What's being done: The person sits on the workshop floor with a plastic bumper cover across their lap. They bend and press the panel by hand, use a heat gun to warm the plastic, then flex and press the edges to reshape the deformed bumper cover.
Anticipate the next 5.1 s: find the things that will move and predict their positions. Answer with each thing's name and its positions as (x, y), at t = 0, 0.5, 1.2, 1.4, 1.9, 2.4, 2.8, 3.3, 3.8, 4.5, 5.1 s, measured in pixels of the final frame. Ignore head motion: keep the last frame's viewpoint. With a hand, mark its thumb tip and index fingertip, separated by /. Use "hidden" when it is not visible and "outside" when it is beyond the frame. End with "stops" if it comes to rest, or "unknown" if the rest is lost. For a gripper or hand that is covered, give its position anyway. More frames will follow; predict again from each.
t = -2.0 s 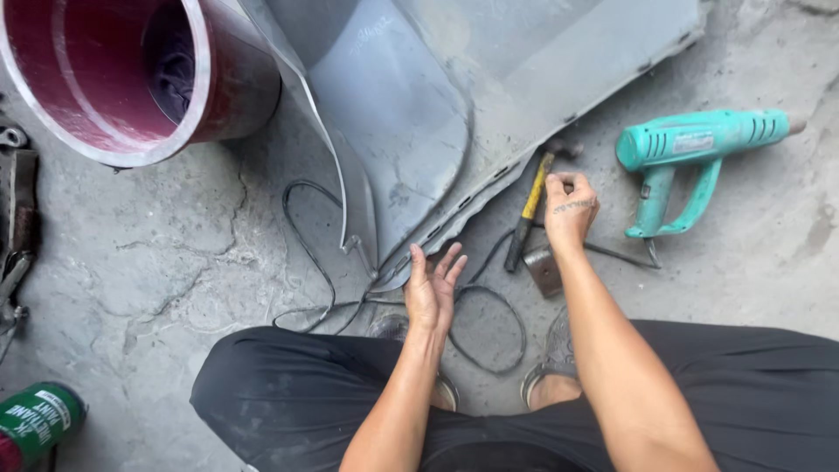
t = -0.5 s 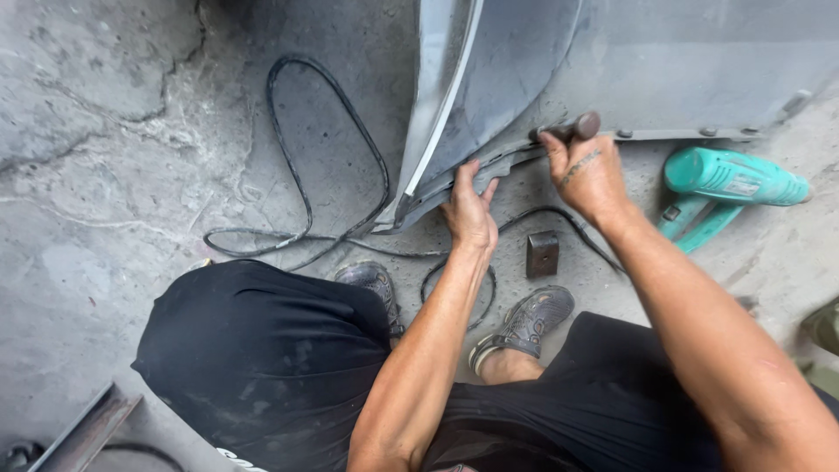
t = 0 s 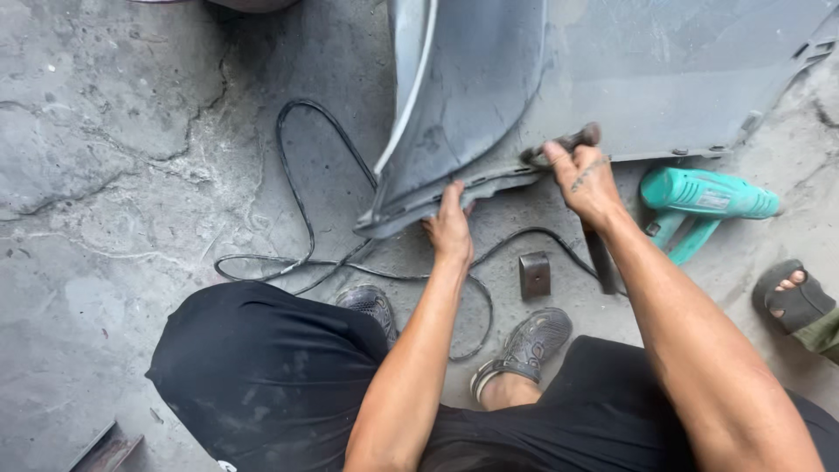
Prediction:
grey plastic bumper cover: (564, 79) (563, 100) (572, 92) (567, 100) (572, 87) (591, 61) (625, 46) (637, 43) (691, 43) outside (530, 44)
hammer with yellow and black handle: (587, 203) (558, 187) (593, 209) (574, 197) (601, 206) (594, 239) (560, 244) stops
left hand: (457, 184)/(447, 175) (460, 188)/(450, 180) (457, 180)/(443, 174) (460, 183)/(445, 175) (459, 173)/(442, 160) (469, 168)/(456, 152) (476, 174)/(470, 156) (488, 186)/(505, 166) unknown
right hand: (547, 143)/(567, 177) (517, 154)/(534, 167) (555, 148)/(574, 177) (535, 154)/(548, 162) (558, 142)/(575, 167) (588, 171)/(581, 202) (594, 208)/(573, 208) (699, 164)/(686, 151) outside (623, 52)/outside (491, 83)/outside

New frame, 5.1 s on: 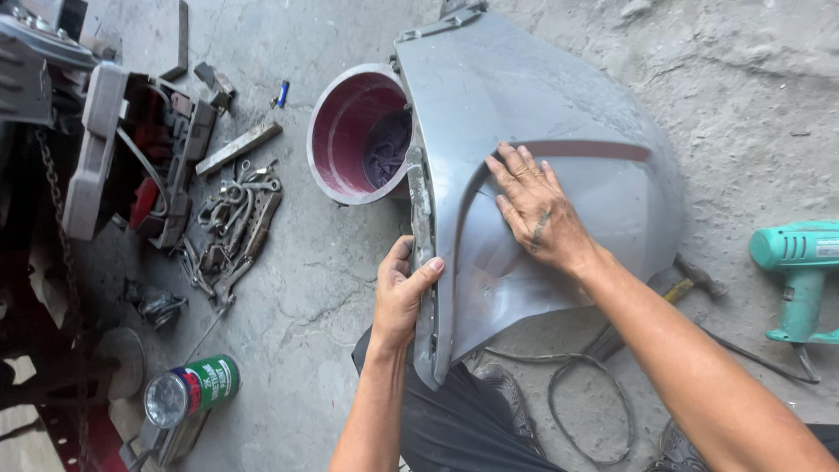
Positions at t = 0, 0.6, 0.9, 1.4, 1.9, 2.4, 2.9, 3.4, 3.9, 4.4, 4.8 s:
grey plastic bumper cover: (537, 177) (536, 194) (538, 204) (543, 205) (539, 213) (533, 215) (555, 184) (558, 150) (576, 112) (635, 92) (625, 101)
left hand: (440, 258)/(437, 240) (428, 242)/(440, 221) (413, 235)/(436, 231) (420, 251)/(436, 242) (450, 290)/(434, 251) (443, 307)/(429, 264) (439, 243)/(441, 192) (462, 266)/(469, 219) (600, 205)/(603, 197) (629, 183)/(632, 163) (636, 214)/(647, 149)
right hand: (498, 202)/(489, 160) (510, 207)/(500, 171) (524, 276)/(511, 243) (535, 352)/(539, 281) (528, 330)/(531, 267) (614, 308)/(660, 258) (631, 282)/(691, 234) (659, 239)/(708, 195) (678, 221)/(725, 176) (689, 221)/(730, 173) (657, 232)/(687, 188)

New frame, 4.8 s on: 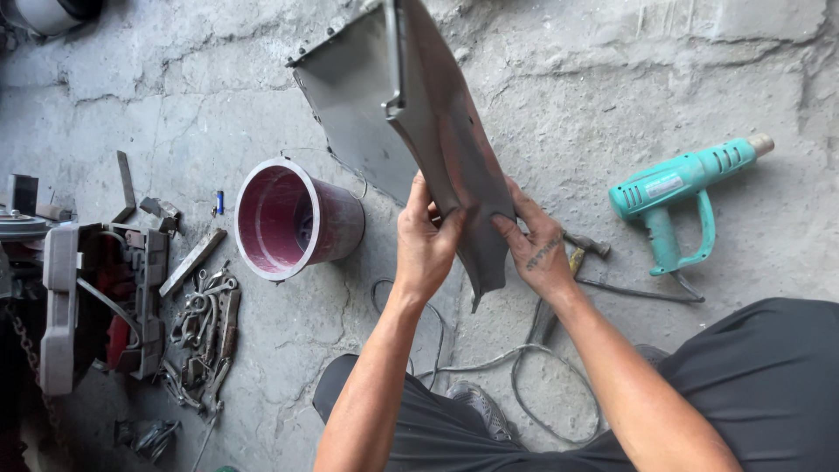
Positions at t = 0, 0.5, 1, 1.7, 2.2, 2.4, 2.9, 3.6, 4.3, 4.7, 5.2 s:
grey plastic bumper cover: (419, 131) (442, 144) (442, 148) (295, 137) (370, 152) (457, 137) (511, 230) (478, 199) (473, 162) (431, 165) (430, 137)
teal heat gun: (678, 186) (678, 186) (678, 186) (678, 186) (678, 186) (678, 186) (678, 186) (678, 186) (694, 181) (677, 136) (411, 247)
left hand: (462, 208)/(444, 160) (484, 222)/(486, 183) (451, 209)/(449, 195) (328, 232)/(317, 213) (371, 233)/(367, 227) (421, 247)/(420, 231) (426, 305)/(431, 293) (419, 277)/(417, 268) (437, 273)/(418, 247) (437, 253)/(421, 226) (481, 270)/(456, 250)
right hand: (492, 217)/(503, 177) (501, 240)/(512, 205) (483, 218)/(487, 191) (400, 293)/(409, 235) (425, 264)/(433, 216) (475, 225)/(462, 210) (621, 224)/(614, 205) (520, 251)/(520, 240) (663, 224)/(693, 201) (712, 144)/(699, 146) (451, 301)/(451, 274)

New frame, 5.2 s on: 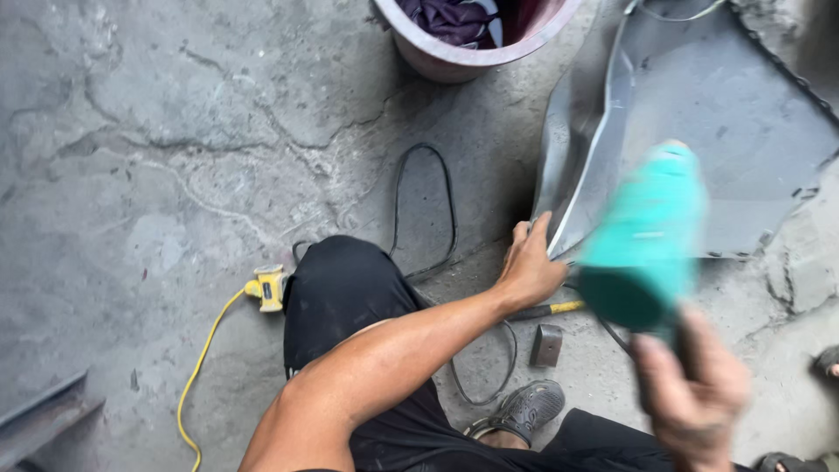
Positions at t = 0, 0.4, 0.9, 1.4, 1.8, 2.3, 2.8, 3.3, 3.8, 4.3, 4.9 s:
grey plastic bumper cover: (695, 131) (696, 144) (692, 148) (696, 150) (703, 163) (702, 174) (701, 171) (697, 182) (694, 188) (697, 183) (698, 179)
teal heat gun: (645, 243) (520, 214) (521, 196) (520, 193) (530, 186) (537, 202) (551, 225) (567, 239) (571, 243) (576, 238) (576, 236)
left hand: (561, 265)/(539, 216) (578, 268)/(575, 227) (581, 292)/(575, 248) (581, 310)/(576, 262) (571, 319)/(568, 270) (583, 328)/(583, 267) (597, 344)/(589, 278) (597, 357)/(602, 293) (596, 379)/(612, 328) (596, 370)/(599, 315) (599, 362)/(601, 323)
right hand: (652, 341)/(667, 315) (519, 289)/(537, 238) (507, 270)/(535, 224) (502, 261)/(528, 219) (494, 263)/(522, 216) (496, 277)/(522, 232) (512, 294)/(537, 249) (522, 312)/(550, 266) (523, 318)/(552, 274) (531, 312)/(560, 269) (534, 309)/(563, 267)

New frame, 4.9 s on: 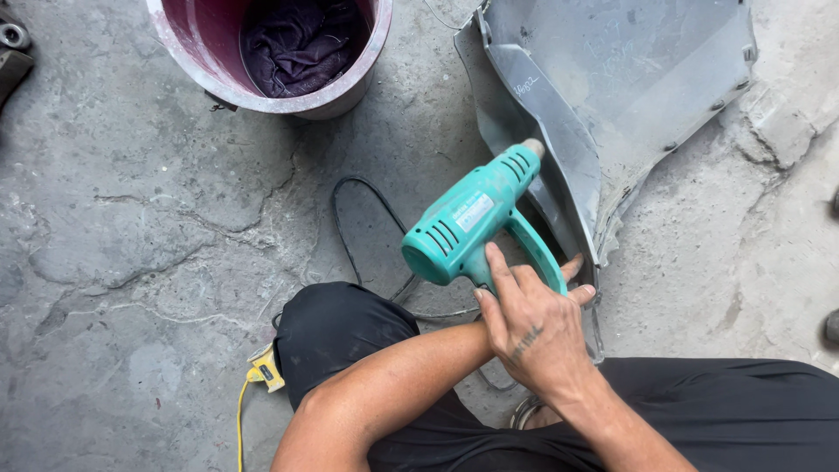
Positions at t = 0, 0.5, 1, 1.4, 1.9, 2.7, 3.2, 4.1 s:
grey plastic bumper cover: (603, 92) (603, 88) (602, 97) (603, 125) (602, 103) stops
left hand: (589, 308)/(579, 268) (593, 300)/(589, 270) (585, 305)/(593, 275) (582, 306)/(578, 273) (580, 307)/(580, 274) (596, 308)/(599, 275) stops

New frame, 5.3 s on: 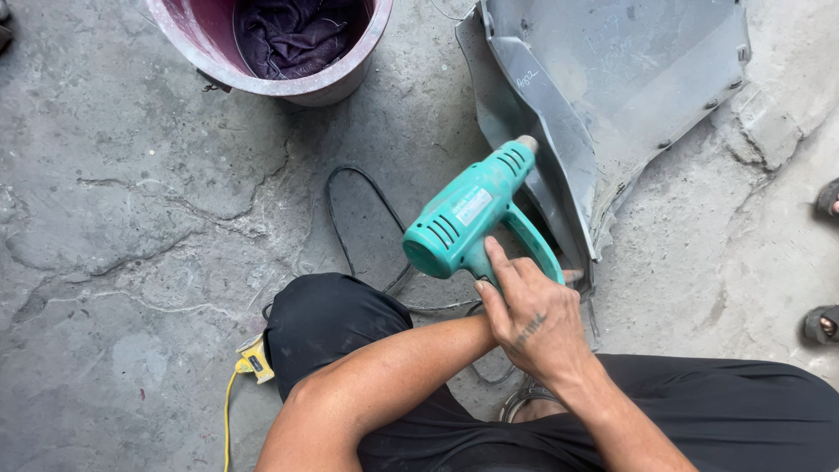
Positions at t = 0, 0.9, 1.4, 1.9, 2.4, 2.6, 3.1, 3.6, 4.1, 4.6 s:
grey plastic bumper cover: (600, 92) (601, 96) (601, 107) (612, 118) (604, 116) (608, 116) (602, 123) (592, 131) (596, 125) (592, 136)
teal heat gun: (472, 210) (475, 225) (694, 216) (662, 240) (667, 245) stops
left hand: (586, 308)/(591, 281) (586, 310)/(598, 284) (557, 293)/(561, 264) (511, 111)/(526, 94) (531, 153)/(526, 140) (544, 152)/(535, 150) (535, 140)/(532, 135) (529, 156)/(518, 153) (507, 153)/(508, 155) (494, 170)/(469, 182)
right hand: (482, 287)/(491, 239) (493, 306)/(506, 254) (675, 270)/(697, 246) (639, 234)/(660, 219) (545, 177)/(566, 191) (556, 184)/(579, 198) (570, 191)/(576, 191) (553, 191)/(569, 198) (570, 211)/(544, 167) (544, 234)/(531, 186)

